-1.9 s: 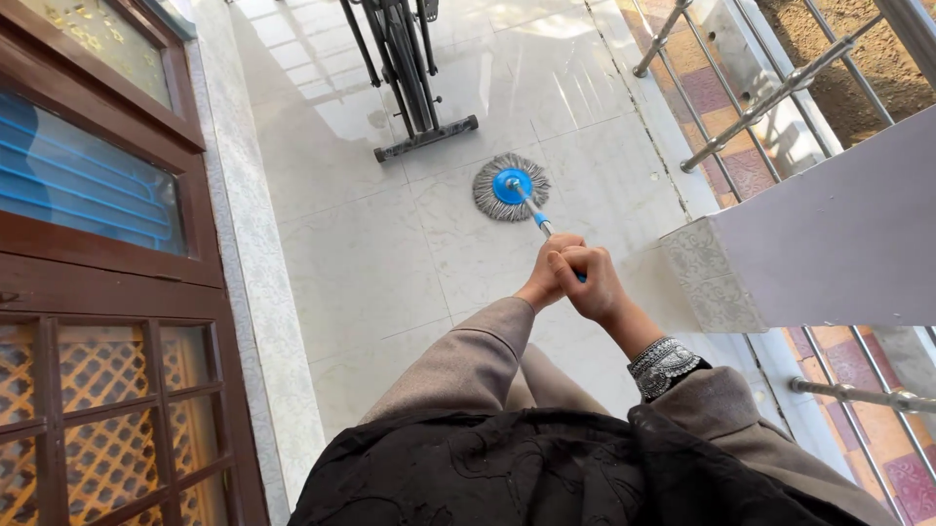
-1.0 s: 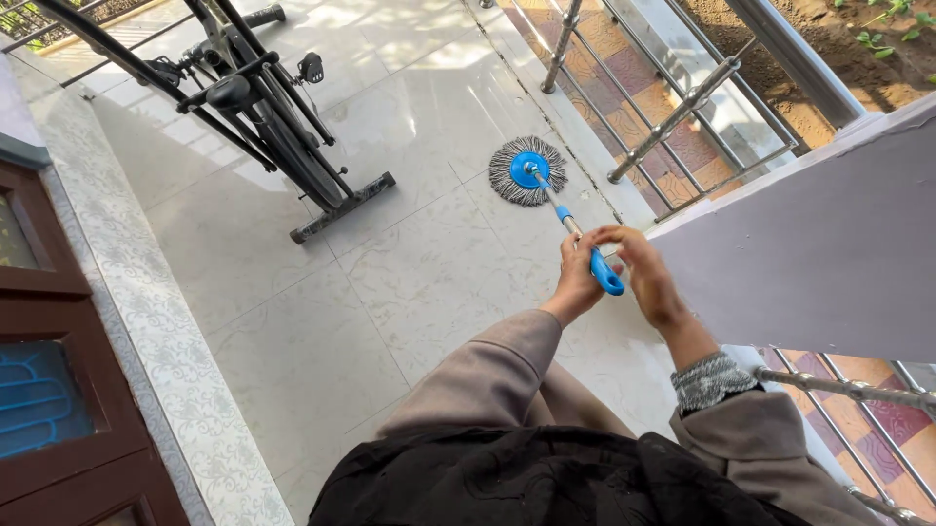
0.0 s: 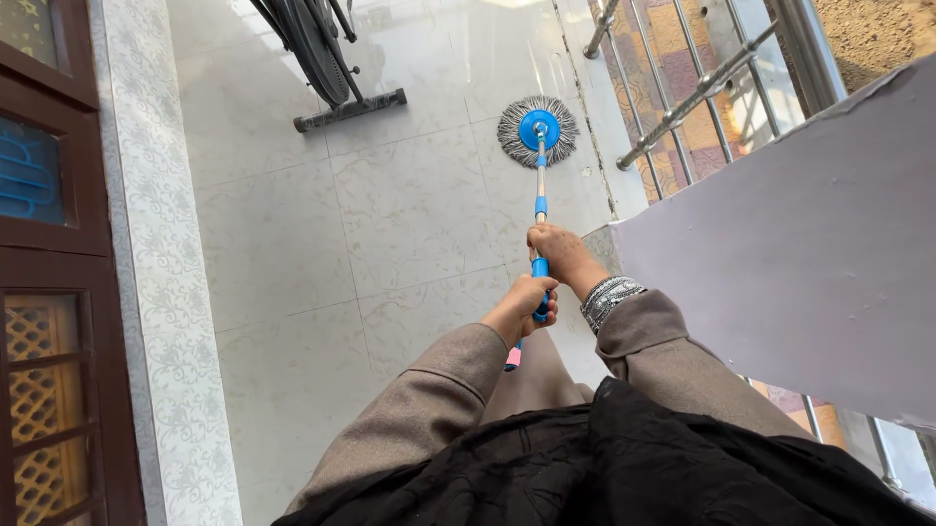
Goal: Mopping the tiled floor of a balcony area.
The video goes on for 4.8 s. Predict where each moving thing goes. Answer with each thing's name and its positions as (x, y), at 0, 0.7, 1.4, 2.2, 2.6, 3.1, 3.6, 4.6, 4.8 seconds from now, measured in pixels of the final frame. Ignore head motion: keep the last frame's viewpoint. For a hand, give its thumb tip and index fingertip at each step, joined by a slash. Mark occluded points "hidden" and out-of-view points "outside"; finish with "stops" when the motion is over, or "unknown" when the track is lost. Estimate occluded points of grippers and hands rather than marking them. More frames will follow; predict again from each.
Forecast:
blue spin mop with grey round head: (541, 175) (564, 239) (434, 324) (430, 277) (371, 312) (428, 390) (482, 406) (313, 500) (331, 440)
left hand: (554, 283)/(546, 282) (571, 372)/(567, 378) (488, 478)/(487, 487) (445, 392)/(454, 398) (445, 434)/(460, 434) (505, 500)/(515, 494) outside outside outside
right hand: (534, 248)/(537, 245) (560, 286)/(562, 285) (464, 376)/(468, 363) (444, 342)/(449, 330) (434, 373)/(445, 342) (479, 457)/(480, 426) (499, 453)/(508, 424) outside/(408, 515) (382, 506)/(401, 467)

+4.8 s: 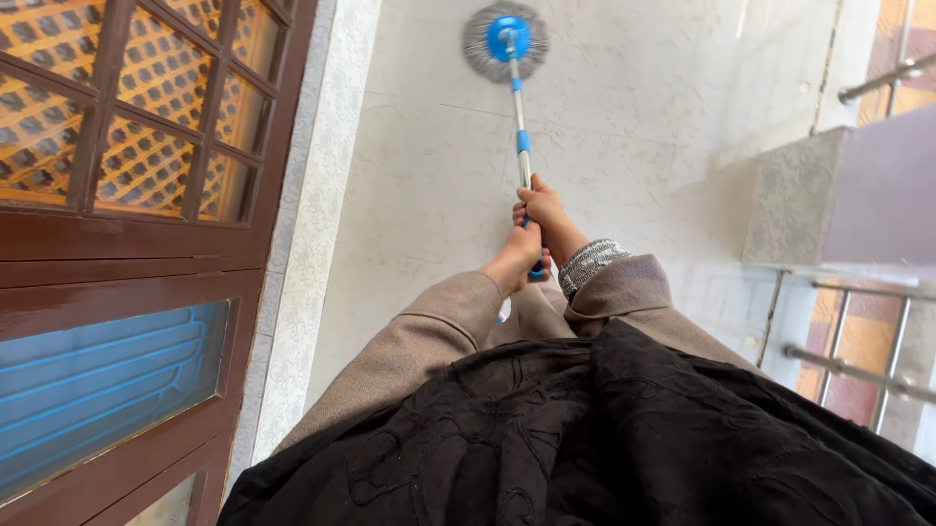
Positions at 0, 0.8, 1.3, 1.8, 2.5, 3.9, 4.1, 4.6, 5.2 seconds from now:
blue spin mop with grey round head: (518, 98) outside (457, 32) (660, 94) (710, 162) (651, 173) (709, 193) (682, 210) (446, 156)
left hand: (531, 225)/(531, 233) (440, 82)/(453, 96) (496, 162)/(501, 178) (616, 212)/(613, 223) (643, 272)/(642, 288) (651, 302)/(649, 314) (676, 311)/(673, 322) (628, 316)/(628, 331) (469, 285)/(481, 296)
right hand: (521, 190)/(542, 177) (438, 83)/(449, 65) (481, 133)/(496, 116) (620, 180)/(639, 172) (639, 248)/(668, 235) (642, 265)/(659, 252) (670, 273)/(692, 266) (614, 287)/(644, 271) (463, 254)/(478, 227)

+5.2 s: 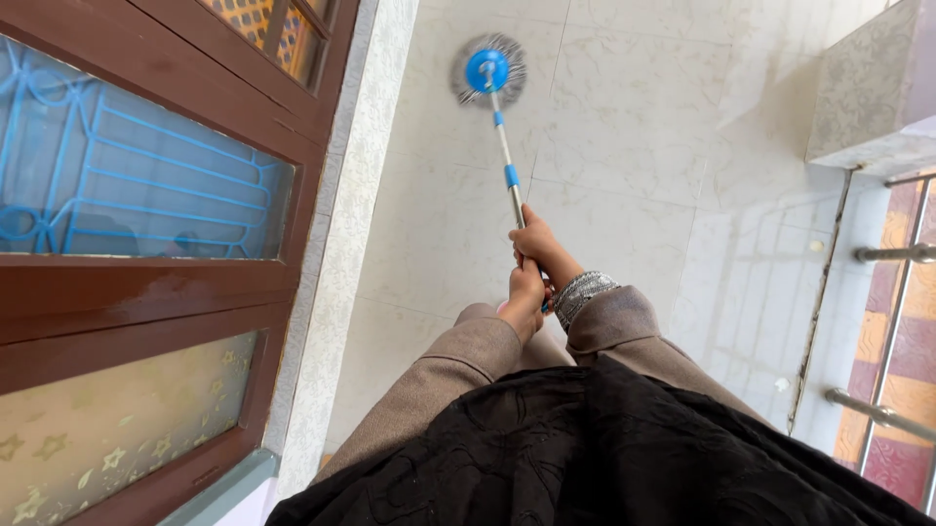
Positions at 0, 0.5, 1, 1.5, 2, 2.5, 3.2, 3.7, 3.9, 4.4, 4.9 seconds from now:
blue spin mop with grey round head: (500, 130) (540, 130) (730, 91) outside outside (621, 18) outside outside outside outside outside
left hand: (526, 260)/(537, 273) (565, 258)/(571, 267) (670, 188)/(669, 200) (720, 33)/(716, 53) (653, 67)/(661, 83) (716, 82)/(630, 95) outside outside outside outside outside
right hand: (514, 233)/(528, 206) (557, 224)/(575, 205) (659, 166)/(684, 156) (695, 41)/(722, 30) (631, 61)/(647, 43) (622, 88)/(619, 87) outside outside outside outside outside

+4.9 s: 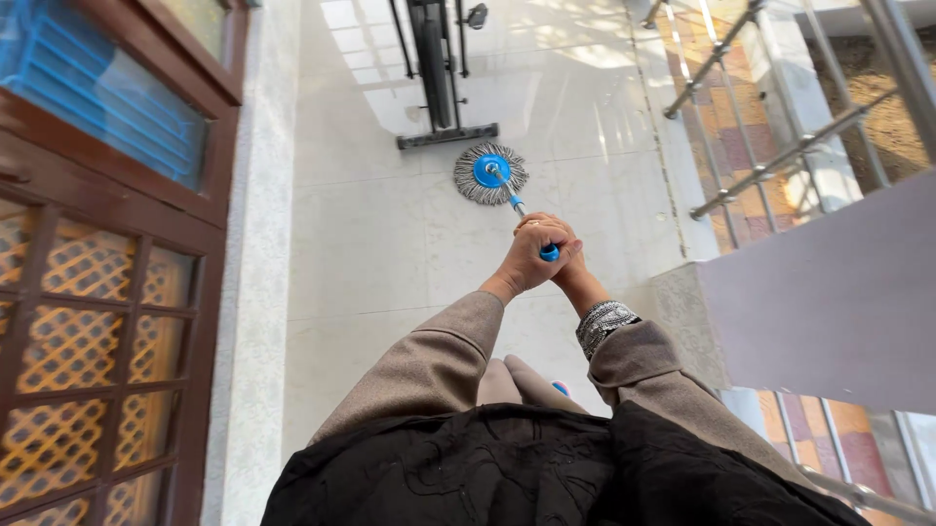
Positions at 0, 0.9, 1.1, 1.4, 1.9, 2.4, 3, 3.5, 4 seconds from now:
blue spin mop with grey round head: (509, 191) (566, 222) (489, 250) (402, 265) (407, 253) (408, 232) (434, 343) (435, 381) (354, 204)
left hand: (577, 243)/(564, 257) (637, 274)/(616, 294) (563, 292)/(548, 314) (472, 301)/(462, 317) (473, 283)/(481, 267) (491, 283)/(490, 281) (521, 374)/(525, 377) (529, 414)/(530, 414) (437, 252)/(448, 254)
right hand: (574, 291)/(576, 289) (560, 283)/(566, 286) (482, 283)/(491, 288) (413, 296)/(424, 303) (418, 291)/(442, 312) (446, 284)/(462, 307) (484, 395)/(498, 432) (506, 430)/(525, 463) (388, 245)/(403, 267)

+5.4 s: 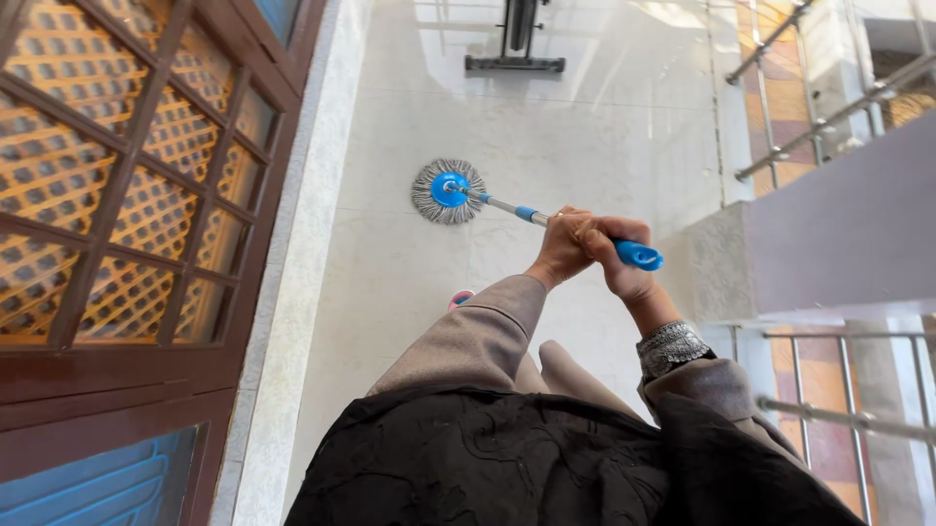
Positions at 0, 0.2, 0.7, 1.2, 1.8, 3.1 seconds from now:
blue spin mop with grey round head: (494, 202) (548, 202) (555, 93) (600, 75) (713, 129) (689, 258)
left hand: (606, 241)/(587, 247) (638, 266)/(628, 263) (588, 182)/(589, 183) (618, 173)/(611, 177) (712, 223)/(711, 230) (697, 329)/(698, 326)
right hand: (588, 229)/(602, 261) (625, 245)/(634, 276) (571, 154)/(583, 169) (606, 125)/(618, 140) (734, 170)/(737, 194) (730, 363)/(742, 380)

